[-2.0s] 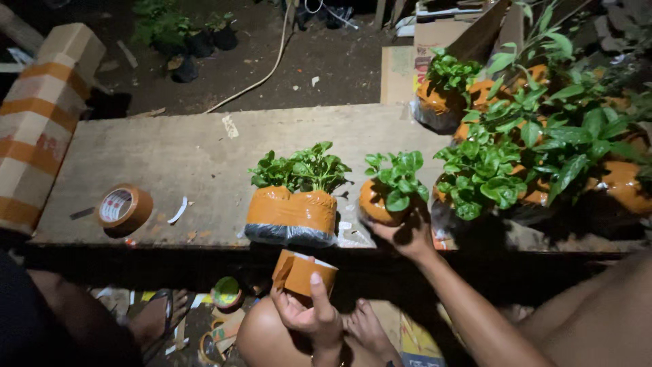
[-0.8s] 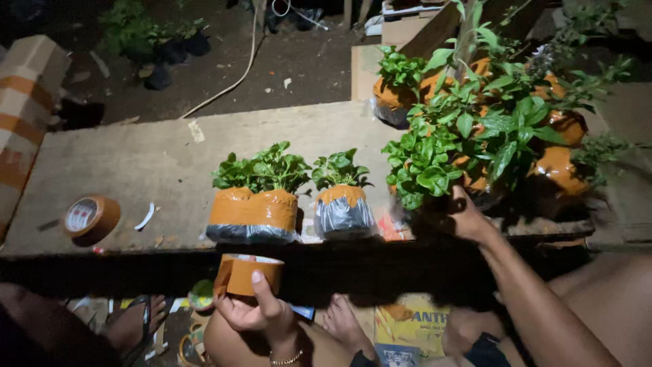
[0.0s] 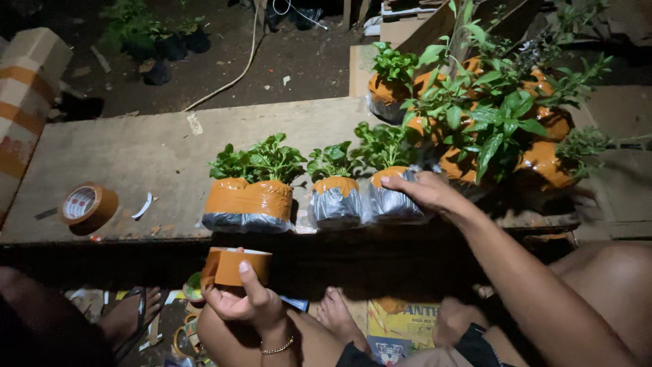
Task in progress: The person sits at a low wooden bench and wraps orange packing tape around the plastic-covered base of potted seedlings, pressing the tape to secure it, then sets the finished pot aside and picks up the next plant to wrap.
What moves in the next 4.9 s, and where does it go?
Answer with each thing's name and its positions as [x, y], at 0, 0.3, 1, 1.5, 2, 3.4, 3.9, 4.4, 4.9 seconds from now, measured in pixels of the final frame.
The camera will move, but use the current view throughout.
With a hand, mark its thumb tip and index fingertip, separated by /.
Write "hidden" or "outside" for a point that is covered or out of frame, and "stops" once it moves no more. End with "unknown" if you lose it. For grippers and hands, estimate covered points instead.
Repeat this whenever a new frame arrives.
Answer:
orange packing tape roll: [238, 267] [237, 271] [212, 298] [226, 303] [246, 274] [270, 200] [258, 205] [327, 198] [302, 194]
pair of seedlings wrapped in orange tape: [249, 202] [249, 202] [254, 201] [270, 136] [291, 119] stops
small seedling in plastic-covered pot: [335, 201] [335, 201] [335, 201] [335, 201] [335, 201] [308, 204] [300, 211] stops
leafy seedling in plastic-covered pot: [395, 195] [391, 194] [366, 196] [366, 196] [366, 196] [364, 209] [367, 213] [359, 211] [359, 211]
left hand: [243, 263]/[216, 259] [242, 269]/[213, 264] [215, 296]/[184, 296] [229, 303]/[201, 312] [252, 278]/[232, 274] [293, 206]/[273, 189] [274, 201]/[249, 191] [287, 202]/[290, 187] [274, 204]/[280, 202]
right hand: [387, 181]/[394, 194] [383, 186]/[409, 197] [260, 218]/[222, 208] [276, 154]/[246, 146] [300, 148]/[266, 114] [363, 207]/[383, 191] [374, 208]/[403, 188] [356, 230]/[341, 183] [306, 224]/[299, 174]

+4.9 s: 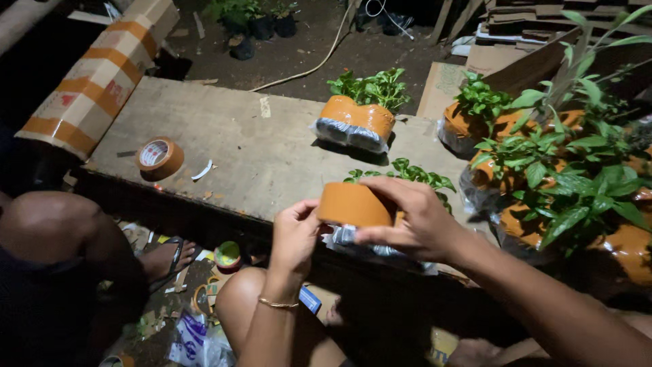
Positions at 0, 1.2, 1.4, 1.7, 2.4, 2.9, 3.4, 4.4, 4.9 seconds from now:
orange packing tape roll: [356, 205] [353, 214] [359, 212] [366, 225] [442, 246] [452, 260] [476, 269] [468, 262] [440, 250]
small seedling in plastic-covered pot: [346, 236] hidden hidden [347, 231] [369, 217] [371, 210] [368, 214] [367, 219] [354, 195]
leafy seedling in plastic-covered pot: [402, 243] [402, 243] [402, 243] [402, 243] [409, 238] [413, 242] [418, 250] [419, 253] [376, 239]
left hand: [324, 204]/[330, 203] [318, 224]/[324, 199] [373, 282]/[344, 199] [377, 247]/[352, 201] [375, 266]/[354, 200] [388, 285]/[418, 215] [387, 286]/[411, 227] [402, 288]/[429, 236] [364, 270]/[376, 215]
right hand: [356, 239]/[361, 186] [347, 201]/[358, 200] [351, 201]/[364, 201] [364, 217]/[379, 227] [433, 225]/[441, 237] [443, 240]/[450, 248] [450, 265]/[472, 264] [447, 252]/[457, 249] [417, 230]/[425, 234]

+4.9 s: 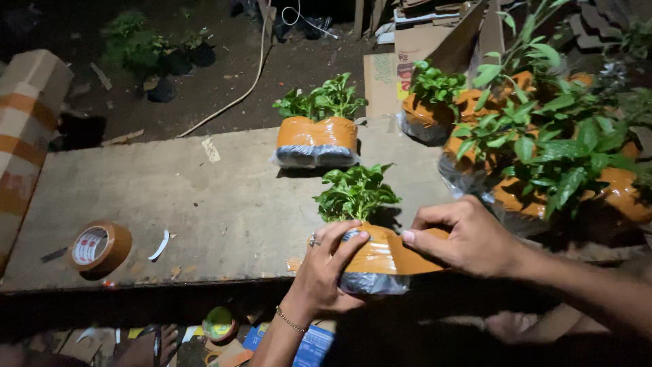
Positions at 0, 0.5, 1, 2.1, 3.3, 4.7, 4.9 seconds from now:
orange packing tape roll: [438, 248] [414, 243] [422, 238] [364, 249] [340, 238] [294, 253] [299, 253]
small seedling in plastic-covered pot: [346, 236] [336, 228] [325, 222] [303, 223] [365, 240] [359, 246] [360, 246]
leafy seedling in plastic-covered pot: [374, 261] [341, 256] [317, 252] [280, 256] [322, 251] [307, 249] [309, 247]
left hand: [368, 293]/[363, 234] [364, 288]/[339, 228] [332, 283]/[306, 221] [300, 287]/[271, 249] [297, 252]/[283, 248] [287, 251]/[283, 243] [274, 255]/[286, 242]
right hand: [410, 236]/[417, 235] [400, 217]/[418, 231] [400, 226]/[399, 234] [351, 237]/[358, 245] [336, 238]/[344, 222] [364, 256]/[336, 234] [364, 269]/[339, 236]

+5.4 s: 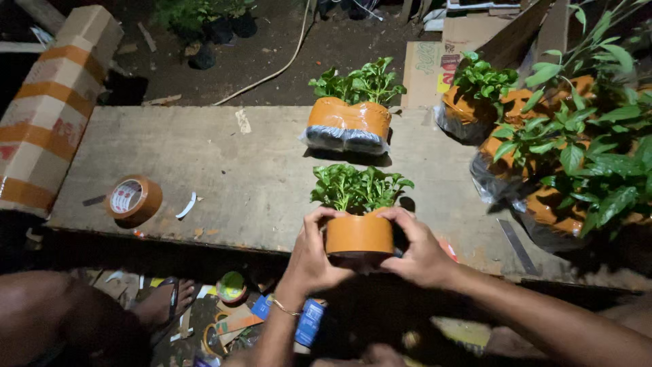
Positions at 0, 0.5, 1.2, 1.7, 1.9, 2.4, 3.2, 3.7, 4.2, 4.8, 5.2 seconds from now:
orange packing tape roll: [360, 236] [380, 241] [412, 239] [467, 245] [452, 249] [445, 247] [420, 241] [402, 233] [307, 229] [226, 212] [280, 204]
small seedling in plastic-covered pot: [383, 232] [385, 236] [379, 241] [387, 255] [388, 256] [385, 262] [346, 248] [337, 240] [271, 228] [237, 227] [278, 225]
leafy seedling in plastic-covered pot: [332, 232] [334, 237] [332, 241] [335, 253] [335, 255] [324, 257] [330, 226] [326, 215] [300, 215] [286, 238] [326, 236]
left hand: [362, 262]/[332, 210] [365, 277]/[335, 196] [373, 277]/[349, 206] [373, 285]/[349, 221] [372, 284]/[348, 220] [393, 286]/[406, 222] [341, 274]/[324, 222] [327, 265]/[297, 218] [42, 109]/[8, 62] [18, 104]/[16, 68] [184, 193]/[165, 177]
right hand: [380, 262]/[374, 216] [407, 264]/[397, 219] [416, 266]/[413, 226] [439, 249]/[468, 250] [427, 251]/[456, 243] [422, 249]/[444, 238] [401, 227]/[406, 241] [388, 216]/[395, 233] [296, 239]/[304, 228] [226, 224]/[230, 214] [284, 212]/[278, 201]

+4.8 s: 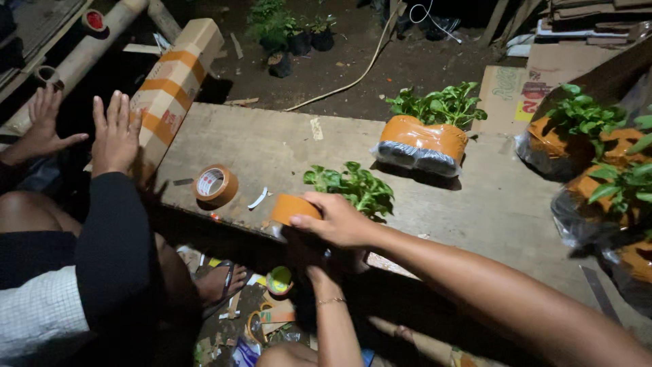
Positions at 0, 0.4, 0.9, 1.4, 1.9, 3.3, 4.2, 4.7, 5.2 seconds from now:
orange packing tape roll: [296, 211] [346, 211] [351, 216] [382, 240] [420, 314] [480, 259] [368, 246] [357, 244] [409, 242]
small seedling in plastic-covered pot: [304, 226] [342, 231] [345, 222] [351, 224] [358, 231] [445, 225] [419, 246] [417, 246] [411, 250]
leafy seedling in plastic-covered pot: [348, 245] [387, 250] [385, 246] [390, 249] [389, 253] [430, 247] [374, 226] [381, 222] [370, 227]
left hand: [157, 98]/[161, 70] [269, 188]/[255, 172] [309, 199]/[327, 188] [354, 177]/[348, 193] [359, 194]/[351, 205] [418, 272]/[425, 211] [366, 200]/[376, 221] [368, 195]/[374, 216] [373, 188]/[368, 209]
right hand: [296, 222]/[299, 213] [349, 220]/[345, 208] [345, 213]/[363, 218] [376, 224]/[382, 234] [405, 297]/[405, 312] [467, 236]/[481, 245] [395, 277]/[399, 231] [391, 297]/[411, 238] [399, 258]/[402, 207]

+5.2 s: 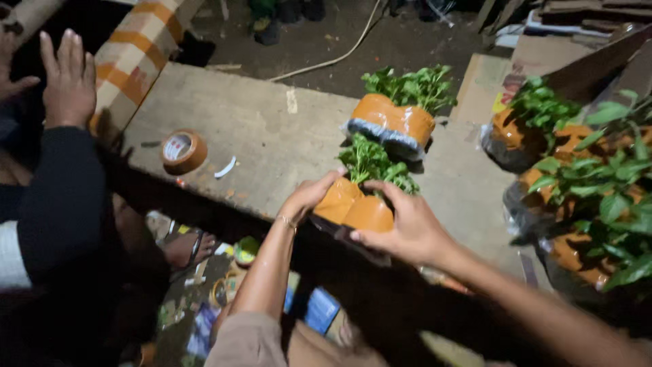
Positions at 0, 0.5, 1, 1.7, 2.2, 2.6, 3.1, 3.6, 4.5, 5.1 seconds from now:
orange packing tape roll: [369, 219] [372, 234] [411, 262] [411, 260] [404, 265] [419, 267] [435, 270] [428, 276] [236, 216] [276, 183]
leafy seedling in plastic-covered pot: [338, 204] [340, 206] [340, 205] [338, 199] [337, 200] [337, 200] [337, 200] [337, 200] [335, 204] [327, 216]
thin metal cutter blade: [529, 269] [529, 269] [529, 269] [529, 269] [529, 265] [506, 273] [415, 241] [445, 224] [450, 210] [450, 210]
left hand: [344, 166]/[339, 187] [350, 166]/[336, 192] [350, 164]/[339, 176] [387, 185]/[327, 167] [381, 251]/[370, 250] [407, 265]/[388, 252] [419, 268]/[401, 248] [413, 268]/[397, 250] [256, 232]/[223, 220] [290, 192]/[263, 179]
right hand: [357, 234]/[366, 185] [359, 224]/[370, 238] [391, 249]/[407, 259] [393, 251]/[412, 259] [506, 263]/[514, 256] [516, 285]/[529, 280] [446, 240]/[422, 228] [462, 217]/[443, 205] [362, 268]/[366, 234] [351, 244]/[387, 222]

